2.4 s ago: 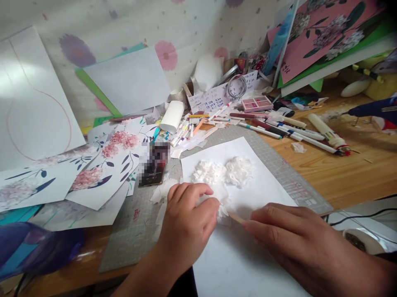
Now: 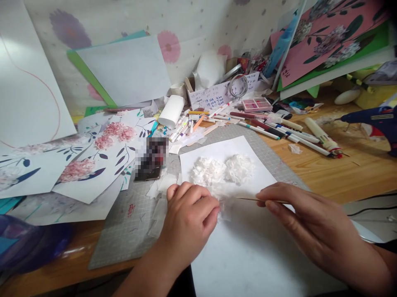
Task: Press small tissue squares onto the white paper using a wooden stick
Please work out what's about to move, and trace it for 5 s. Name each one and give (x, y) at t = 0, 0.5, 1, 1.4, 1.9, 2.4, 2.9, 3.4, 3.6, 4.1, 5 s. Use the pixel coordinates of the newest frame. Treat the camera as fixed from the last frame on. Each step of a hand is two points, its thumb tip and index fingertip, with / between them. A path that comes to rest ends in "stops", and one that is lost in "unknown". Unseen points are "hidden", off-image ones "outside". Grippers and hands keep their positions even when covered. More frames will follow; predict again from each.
thin wooden stick: (253, 199) (239, 212) (238, 214) stops
left hand: (212, 203)/(217, 212) (214, 209)/(226, 208) (198, 208)/(208, 213) (159, 201)/(163, 193) (164, 190)/(168, 191) (157, 199)/(160, 203) (173, 185)/(170, 182) (171, 185)/(170, 182) (166, 182)/(170, 184) (171, 185)/(170, 182) (167, 180)/(170, 186)
right hand: (270, 204)/(262, 203) (261, 226)/(247, 223) (266, 226)/(247, 222) (264, 236)/(248, 221) (266, 236)/(248, 221) (264, 236)/(244, 224) (263, 235)/(243, 225) (264, 233)/(245, 227) (264, 234)/(243, 228) (264, 235)/(243, 227) (265, 236)/(245, 231)

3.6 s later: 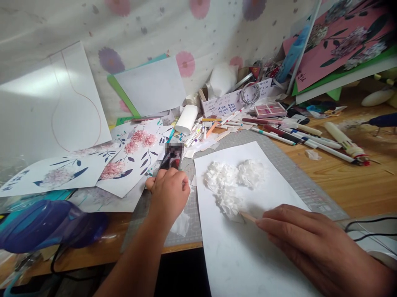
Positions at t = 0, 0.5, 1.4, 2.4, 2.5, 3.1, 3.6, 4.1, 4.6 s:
thin wooden stick: (250, 218) (251, 218) (251, 218) (252, 219) (251, 217) (261, 212) (246, 208) (257, 212) (253, 215)
small white tissue square: hidden hidden hidden hidden (193, 188) (240, 208) (234, 209) (237, 209) hidden
left hand: (183, 183)/(186, 185) (187, 186)/(186, 183) (184, 181)/(186, 186) (161, 170)/(164, 170) (187, 185)/(191, 186) (228, 207)/(238, 216) (229, 208)/(233, 208) (225, 209)/(236, 215) (185, 194)/(189, 186)
right hand: (277, 236)/(256, 228) (277, 237)/(255, 228) (278, 238)/(258, 231) (277, 238)/(258, 232) (278, 238)/(258, 231) (289, 232)/(270, 222) (268, 222)/(253, 217) (280, 227)/(264, 220) (280, 234)/(262, 224)

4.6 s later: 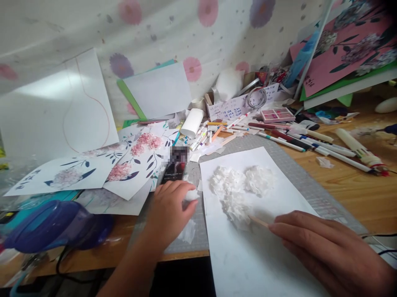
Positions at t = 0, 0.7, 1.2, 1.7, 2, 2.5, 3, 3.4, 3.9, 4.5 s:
thin wooden stick: (262, 224) (264, 225) (266, 225) (268, 225) (267, 225) (271, 221) (266, 223) (265, 224) stops
small white tissue square: hidden hidden hidden hidden hidden (216, 204) (220, 212) (246, 283) (249, 291) (246, 235)
left hand: (190, 198)/(194, 191) (198, 186)/(202, 191) (215, 219)/(213, 202) (211, 208)/(214, 206) (214, 215)/(216, 211) (209, 206)/(214, 212) (210, 217)/(214, 223) (218, 225)/(226, 224) (235, 277)/(242, 275) (226, 227)/(233, 232)
right hand: (293, 247)/(273, 234) (294, 247)/(271, 233) (300, 248)/(277, 234) (302, 248)/(277, 233) (301, 246)/(278, 233) (301, 242)/(280, 230) (293, 239)/(271, 228) (297, 243)/(274, 233) (296, 245)/(278, 234) (298, 245)/(278, 236)

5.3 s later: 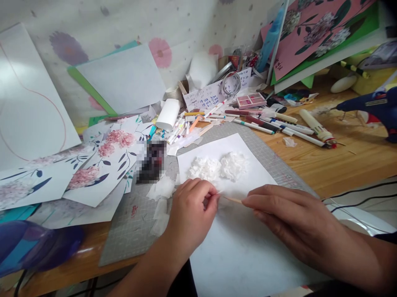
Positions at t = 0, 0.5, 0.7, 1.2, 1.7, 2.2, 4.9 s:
thin wooden stick: (236, 200) (226, 201) (227, 202) (235, 203) (234, 207) (234, 208) (250, 199)
left hand: (212, 194)/(215, 201) (210, 197)/(222, 196) (208, 198)/(219, 203) (204, 203)/(217, 205) (164, 195)/(169, 186) (183, 186)/(187, 181) (158, 214)/(161, 221)
right hand: (262, 213)/(245, 206) (244, 215)/(228, 212) (248, 215)/(234, 214) (255, 210)/(242, 209) (256, 220)/(239, 215) (256, 221)/(241, 216) (264, 205)/(255, 202)

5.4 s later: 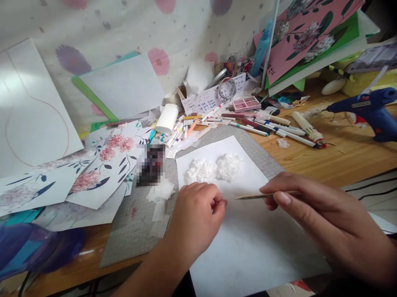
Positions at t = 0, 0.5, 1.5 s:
thin wooden stick: (261, 196) (236, 196) (225, 191)
small white tissue square: (225, 204) (205, 197) (206, 203)
left hand: (217, 202)/(216, 210) (196, 193)/(201, 194) (201, 203)/(208, 196)
right hand: (273, 200)/(263, 202) (247, 198)/(237, 200) (236, 190)/(231, 192)

